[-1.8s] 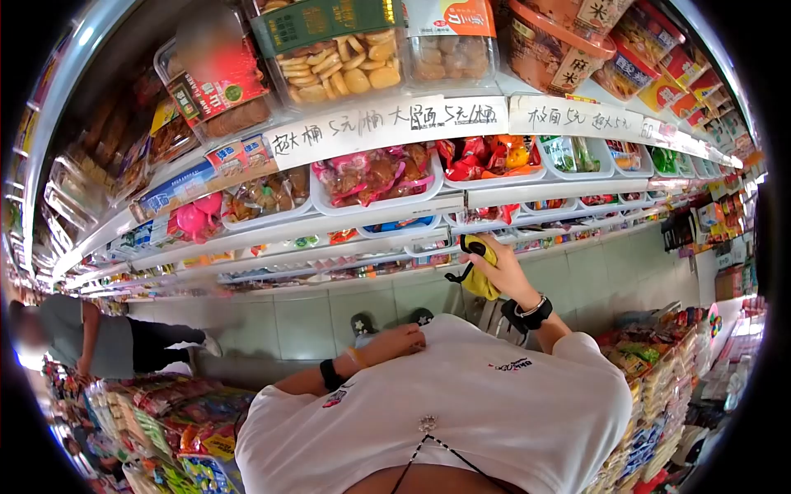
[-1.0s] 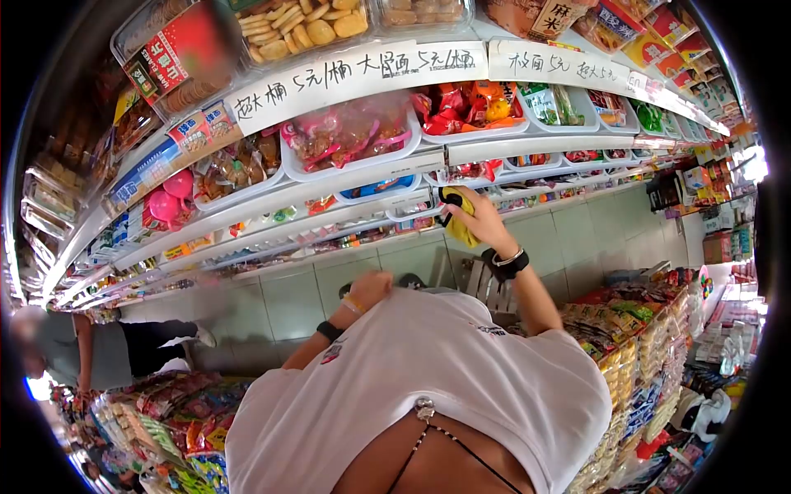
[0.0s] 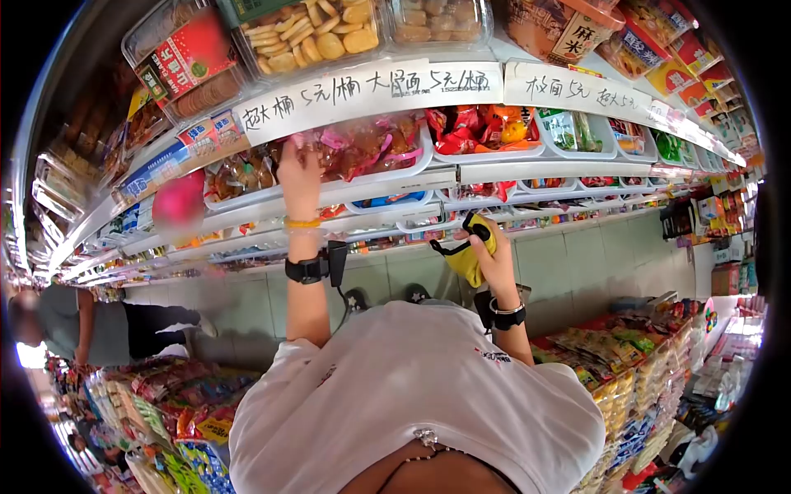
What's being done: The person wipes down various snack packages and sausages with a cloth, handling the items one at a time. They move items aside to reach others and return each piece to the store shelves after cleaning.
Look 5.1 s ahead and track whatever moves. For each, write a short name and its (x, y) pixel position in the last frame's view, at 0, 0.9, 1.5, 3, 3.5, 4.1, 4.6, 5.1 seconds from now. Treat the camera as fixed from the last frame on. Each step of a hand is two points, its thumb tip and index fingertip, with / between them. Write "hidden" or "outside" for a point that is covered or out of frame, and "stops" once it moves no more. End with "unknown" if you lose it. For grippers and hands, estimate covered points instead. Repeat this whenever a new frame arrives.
yellow cloth with black trim: (471, 252) (399, 247) (490, 217) (484, 245) (453, 263) (419, 266) (415, 287) (462, 270)
pink cartoon snack packet: (309, 148) (356, 189) (402, 230) hidden hidden hidden hidden hidden
left hand: (314, 148)/(308, 142) (416, 255)/(414, 230) (415, 258)/(405, 225) (467, 273)/(454, 238) (412, 259)/(413, 253) (364, 254)/(371, 240) (370, 282)/(364, 276) (414, 271)/(413, 247)
right hand: (470, 238)/(473, 220) (393, 245)/(372, 230) (479, 240)/(473, 167) (501, 215)/(481, 200) (481, 255)/(469, 241) (480, 275)/(473, 271) (465, 287)/(463, 269) (502, 285)/(505, 254)

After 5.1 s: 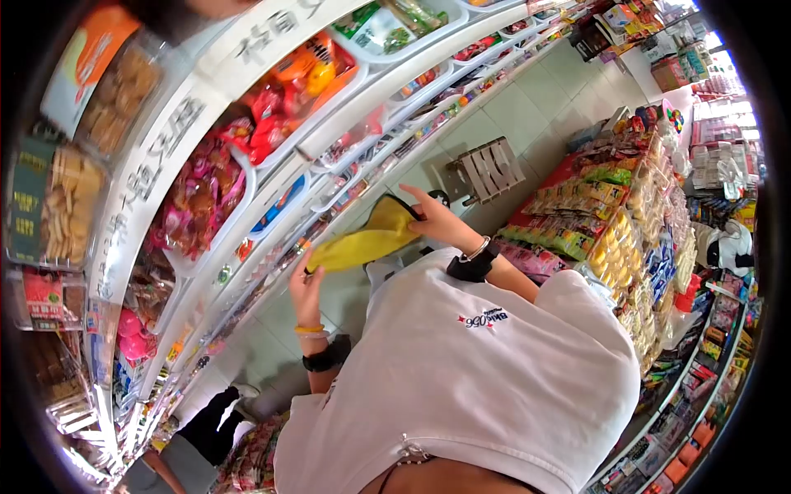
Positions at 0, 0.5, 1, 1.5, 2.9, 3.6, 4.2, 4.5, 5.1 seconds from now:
yellow cloth with black trim: (367, 240) (469, 140) (491, 119) (536, 69) (547, 46) (594, 17) (604, 12) outside outside
green egg snack packet: hidden hidden hidden outside outside outside outside outside (581, 12)
left hand: (325, 270)/(310, 249) (419, 170)/(409, 161) (444, 133)/(437, 128) (526, 68)/(521, 72) (554, 53)/(543, 42) outside outside outside outside
right hand: (416, 228)/(400, 196) (521, 134)/(510, 116) (532, 113)/(531, 104) (547, 68)/(545, 64) (559, 40)/(543, 50) (607, 12)/(589, 2) (612, 5)/outside outside outside

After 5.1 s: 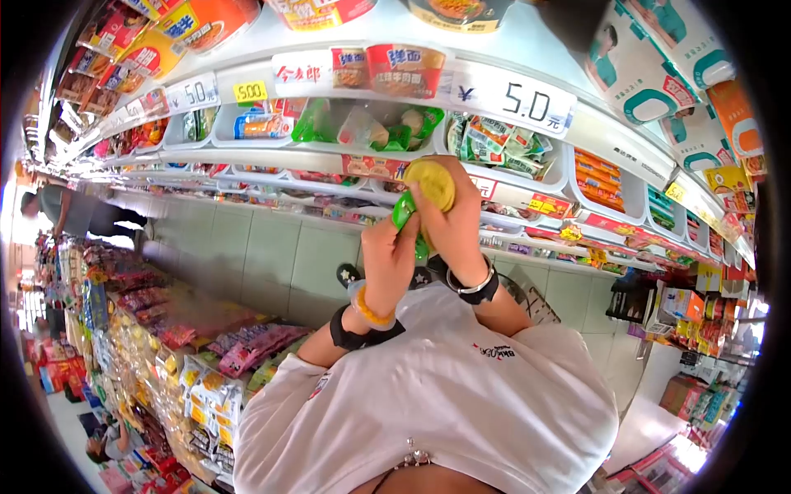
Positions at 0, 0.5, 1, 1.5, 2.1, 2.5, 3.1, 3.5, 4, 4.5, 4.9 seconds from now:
yellow cloth with black trim: (429, 188) (451, 227) (468, 227) (553, 211) (467, 180) (522, 205) (522, 203) (621, 196) (442, 47) (378, 40) (432, 116)
green egg snack packet: (405, 216) (427, 196) (423, 216) (397, 215) (425, 238) (406, 126) (403, 129) stops
left hand: (416, 218)/(417, 217) (398, 217)/(410, 185) (409, 221)/(411, 173) (415, 237)/(408, 190) (428, 256)/(426, 209) (401, 110)/(394, 82) (390, 155)/(403, 138) (378, 160)/(390, 134) (288, 202)/(295, 182) (243, 189)/(246, 174) (161, 141)/(156, 119)
right hand: (413, 183)/(424, 161) (484, 186)/(436, 173) (438, 218)/(441, 177) (507, 218)/(530, 181) (455, 181)/(451, 168) (531, 191)/(529, 182) (535, 197)/(533, 182) (644, 215)/(655, 205) (399, 54)/(430, 38) (362, 40)/(380, 24) (444, 70)/(490, 51)

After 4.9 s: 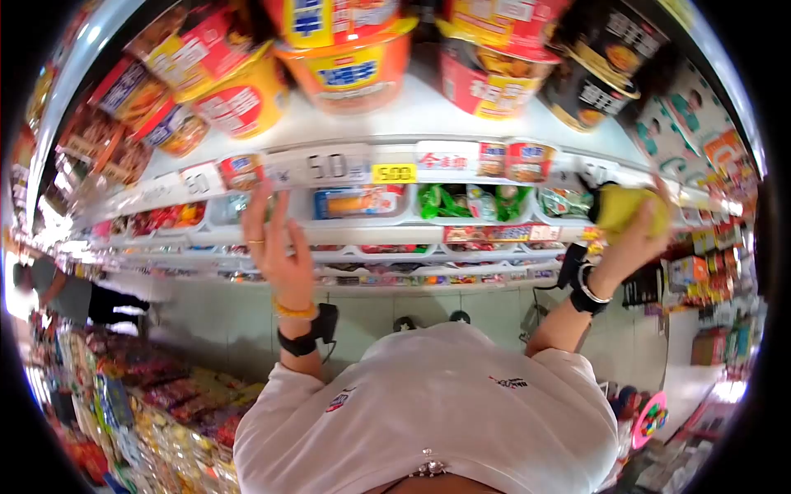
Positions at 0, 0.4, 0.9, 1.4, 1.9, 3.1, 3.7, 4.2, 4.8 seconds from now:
yellow cloth with black trim: (624, 210) (534, 217) (561, 213) (655, 185) (419, 116) (625, 302) (650, 276) (648, 286) (605, 290)
noodle advertisement shelf label: (484, 159) (483, 160) (519, 161) stops
left hand: (288, 222)/(288, 193) (302, 202)/(303, 163) (302, 201)/(307, 161) (311, 204)/(319, 166) (308, 207)/(317, 167) (481, 294)/(490, 285) (504, 270)/(500, 258) (487, 250)/(487, 234) (583, 299)/(577, 290)
right hand: (640, 191)/(646, 175) (539, 201)/(552, 167) (572, 194)/(582, 170) (603, 245)/(676, 207) (376, 170)/(394, 121) (645, 301)/(644, 297) (664, 272)/(663, 269) (655, 278)/(656, 275) (601, 323)/(599, 305)

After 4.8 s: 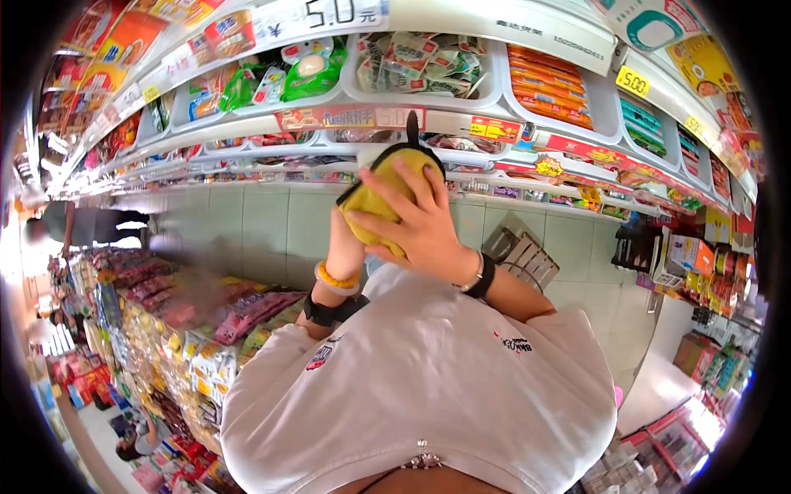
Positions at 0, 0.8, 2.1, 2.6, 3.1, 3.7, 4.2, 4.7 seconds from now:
yellow cloth with black trim: (389, 195) (425, 200) (371, 249) (408, 194) (387, 235) (394, 167) (398, 125) (408, 123)
red and cream snack packet: (371, 158) (381, 210) (358, 209) (332, 230) (343, 200) (354, 157) (361, 132) (367, 132)
left hand: (380, 205)/(378, 192) (383, 221)/(393, 217) (390, 242)/(380, 219) (352, 229)/(352, 223) (341, 224)/(343, 215) (306, 248)/(306, 234) (294, 255)/(295, 241) (293, 257)/(293, 242)
right hand: (373, 248)/(360, 215) (426, 214)/(400, 173) (378, 279)/(356, 240) (404, 178)/(398, 175) (374, 207)/(372, 206) (383, 117)/(391, 108) (381, 121)/(390, 115) (392, 116)/(401, 114)

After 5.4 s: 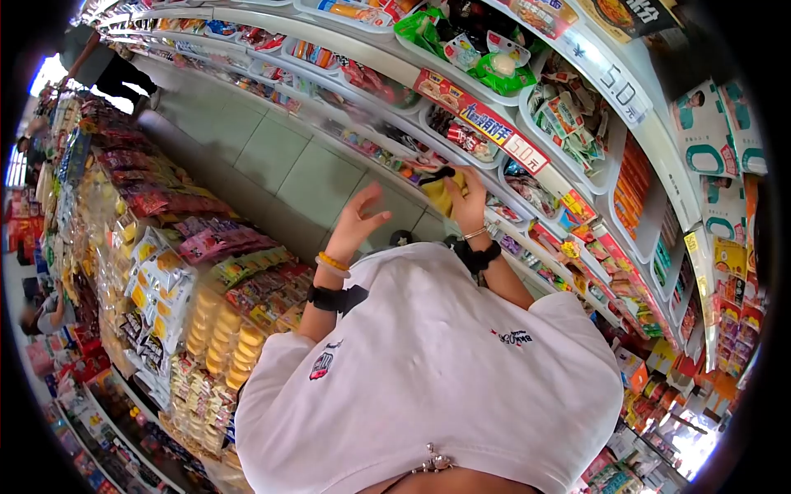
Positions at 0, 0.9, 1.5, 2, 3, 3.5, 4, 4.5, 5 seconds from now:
yellow cloth with black trim: (444, 190) (336, 212) (382, 216) (322, 205) (423, 236) (493, 180) (504, 163) (515, 218) (538, 230)
pale green and pink snack packet: hidden (338, 195) (341, 202) (341, 241) (370, 194) (495, 148) hidden hidden hidden
left hand: (386, 211)/(378, 183) (321, 192)/(347, 158) (300, 179)/(323, 152) (304, 210)/(315, 161) (353, 184)/(349, 180) (388, 189)/(380, 183) (371, 209)/(359, 201) (415, 231)/(405, 224) (458, 281)/(450, 275)
right hand: (447, 178)/(452, 167) (357, 222)/(328, 206) (379, 224)/(358, 190) (320, 211)/(294, 170) (406, 209)/(402, 187) (496, 158)/(500, 151) (498, 147)/(506, 135) (517, 209)/(527, 191) (535, 223)/(537, 207)

